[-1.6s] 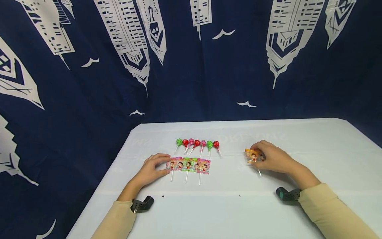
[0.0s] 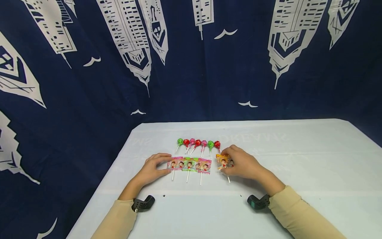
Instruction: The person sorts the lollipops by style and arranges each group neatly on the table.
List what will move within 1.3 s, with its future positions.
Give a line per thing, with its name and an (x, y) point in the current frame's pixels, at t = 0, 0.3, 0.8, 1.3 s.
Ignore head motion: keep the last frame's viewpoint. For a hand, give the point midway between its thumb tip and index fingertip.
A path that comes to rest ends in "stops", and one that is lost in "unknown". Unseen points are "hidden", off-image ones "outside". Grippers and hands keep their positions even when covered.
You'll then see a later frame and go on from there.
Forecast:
orange-wrapped flat lollipop: (224, 163) (223, 165) (219, 168) (218, 168)
right hand: (227, 164) (225, 166) (221, 168) (219, 168)

